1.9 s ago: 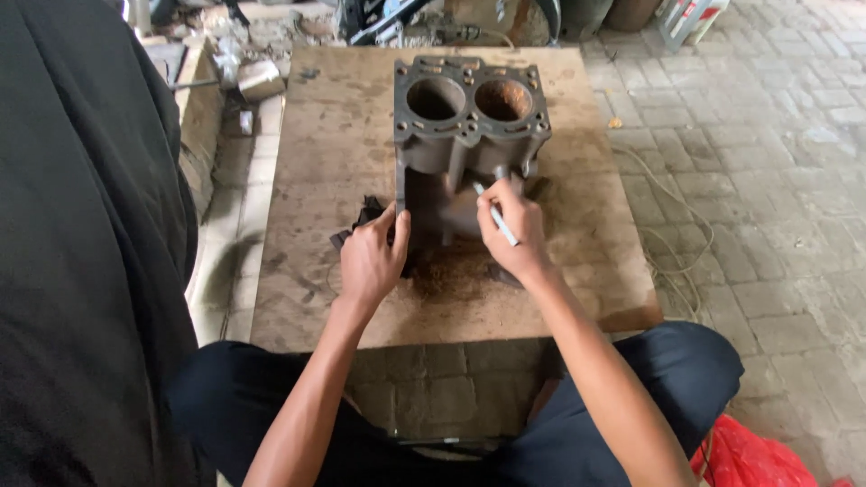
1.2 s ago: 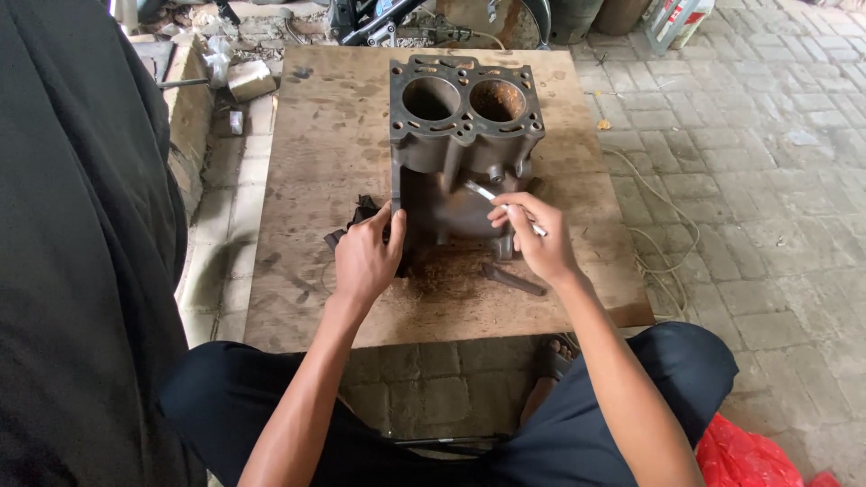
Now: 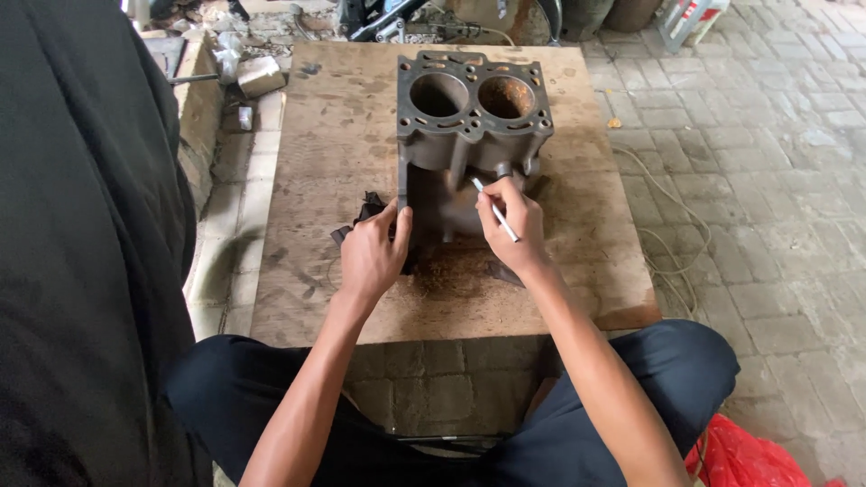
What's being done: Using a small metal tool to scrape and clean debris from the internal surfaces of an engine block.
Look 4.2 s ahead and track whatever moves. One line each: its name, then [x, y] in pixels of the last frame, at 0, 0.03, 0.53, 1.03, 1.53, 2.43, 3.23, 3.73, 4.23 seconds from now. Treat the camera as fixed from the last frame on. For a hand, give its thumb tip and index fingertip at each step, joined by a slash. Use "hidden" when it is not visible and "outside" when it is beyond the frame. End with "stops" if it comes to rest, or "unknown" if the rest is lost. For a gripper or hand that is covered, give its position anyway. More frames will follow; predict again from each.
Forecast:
small silver-handled cleaning brush: [495, 210] [493, 210] [498, 211] [506, 211] [504, 209] [510, 212] [520, 212] [505, 211] [509, 215]
right hand: [481, 196]/[483, 197] [481, 197]/[483, 198] [485, 200]/[485, 201] [494, 201]/[495, 203] [494, 200]/[495, 201] [500, 203]/[503, 204] [508, 204]/[510, 203] [494, 200]/[496, 200] [493, 204]/[493, 206]

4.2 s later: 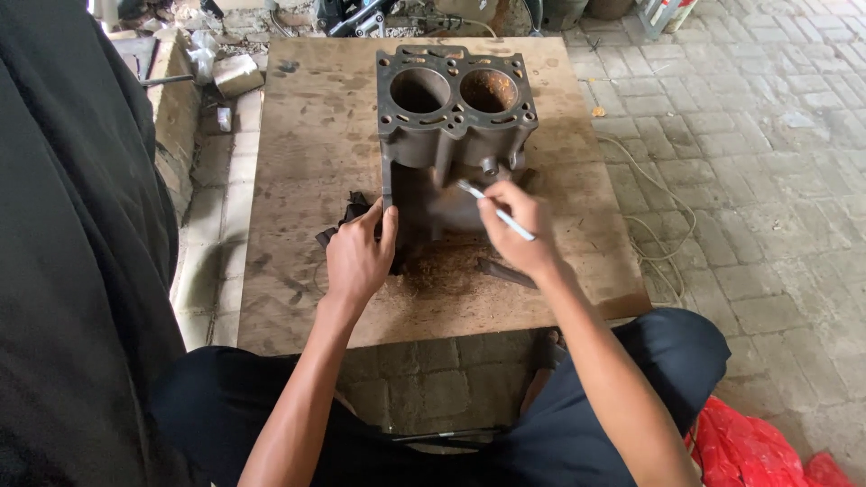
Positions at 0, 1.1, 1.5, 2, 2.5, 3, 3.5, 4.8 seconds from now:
small silver-handled cleaning brush: [497, 211] [477, 214] [479, 212] [488, 210] [475, 207] [469, 207] [489, 206] [491, 208]
right hand: [480, 201]/[480, 203] [470, 201]/[473, 205] [468, 198]/[472, 202] [480, 198]/[487, 209] [467, 193]/[473, 208] [460, 192]/[466, 209] [477, 191]/[479, 210] [479, 193]/[485, 209]

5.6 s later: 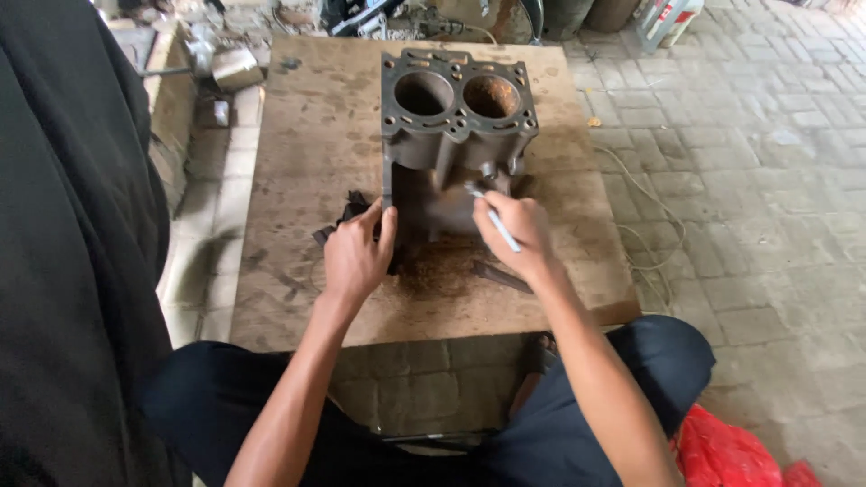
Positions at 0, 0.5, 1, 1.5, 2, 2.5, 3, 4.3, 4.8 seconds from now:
small silver-handled cleaning brush: [492, 218] [493, 205] [479, 205] [491, 212] [488, 211] [489, 208] [473, 210] [498, 215] [528, 221]
right hand: [478, 204]/[483, 220] [486, 194]/[491, 216] [469, 188]/[475, 204] [482, 192]/[484, 209] [475, 198]/[480, 214] [474, 191]/[484, 212] [457, 192]/[469, 206] [491, 193]/[495, 215] [517, 204]/[520, 196]

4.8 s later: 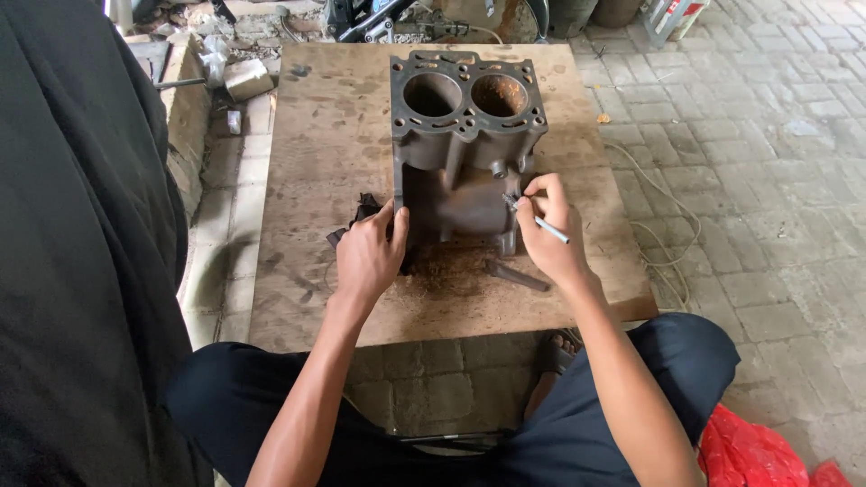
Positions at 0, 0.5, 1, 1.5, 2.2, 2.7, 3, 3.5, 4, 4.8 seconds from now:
small silver-handled cleaning brush: [537, 221] [496, 207] [495, 210] [490, 209] [490, 210] [495, 211] [489, 216] [500, 217] [500, 212] [516, 210]
right hand: [526, 203]/[529, 196] [482, 198]/[490, 186] [488, 196]/[493, 211] [478, 193]/[481, 210] [476, 200]/[482, 209] [486, 200]/[498, 210] [475, 209]/[483, 211] [489, 207]/[498, 216] [486, 201]/[495, 211] [503, 200]/[514, 215]

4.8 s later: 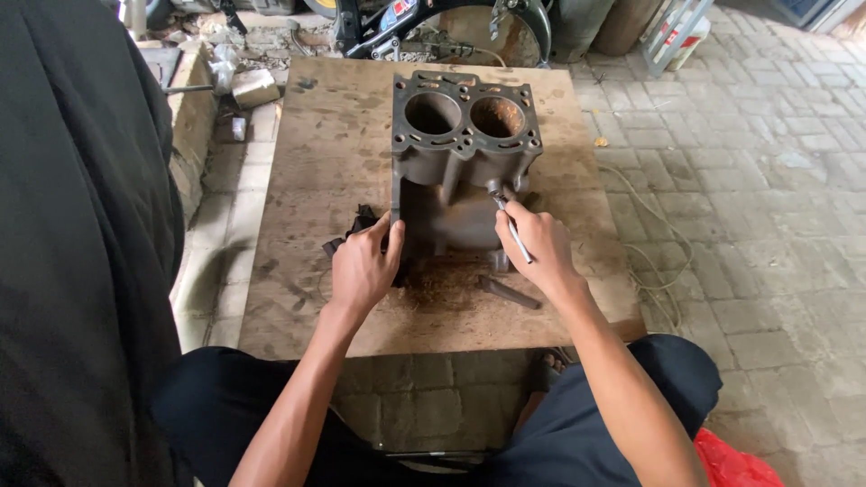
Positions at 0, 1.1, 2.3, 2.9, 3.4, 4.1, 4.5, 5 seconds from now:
small silver-handled cleaning brush: [511, 227] [504, 224] [506, 219] [496, 216] [493, 217] [496, 218] [506, 217] [490, 217]
right hand: [499, 217]/[510, 232] [511, 232]/[499, 223] [513, 232]/[496, 216] [502, 229]/[484, 225] [496, 226]/[483, 208] [504, 226]/[485, 211] [514, 224]/[497, 210] [495, 226]/[482, 215]

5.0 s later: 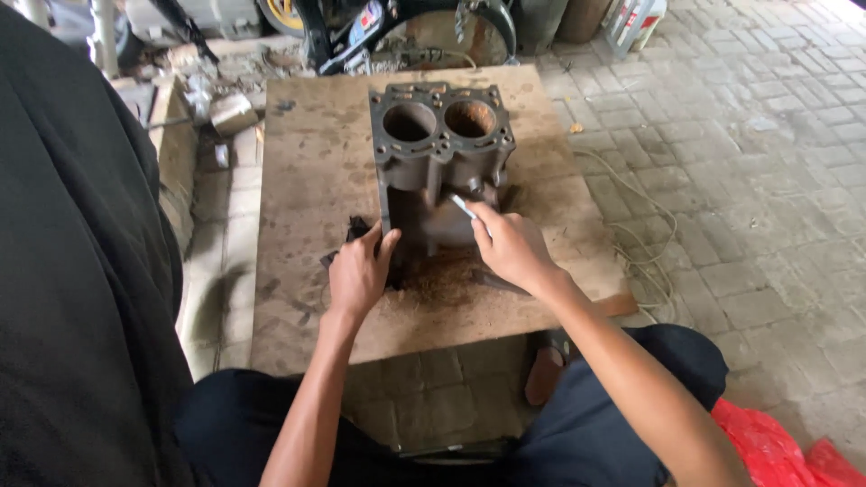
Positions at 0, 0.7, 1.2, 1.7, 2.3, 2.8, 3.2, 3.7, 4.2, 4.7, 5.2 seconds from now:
left hand: [398, 234]/[382, 224] [401, 240]/[382, 234] [396, 238]/[380, 226] [393, 236]/[383, 223] [394, 230]/[381, 215] [402, 242]/[377, 214] [401, 254]/[381, 226] [403, 254]/[382, 228] [410, 244]/[381, 228] stops

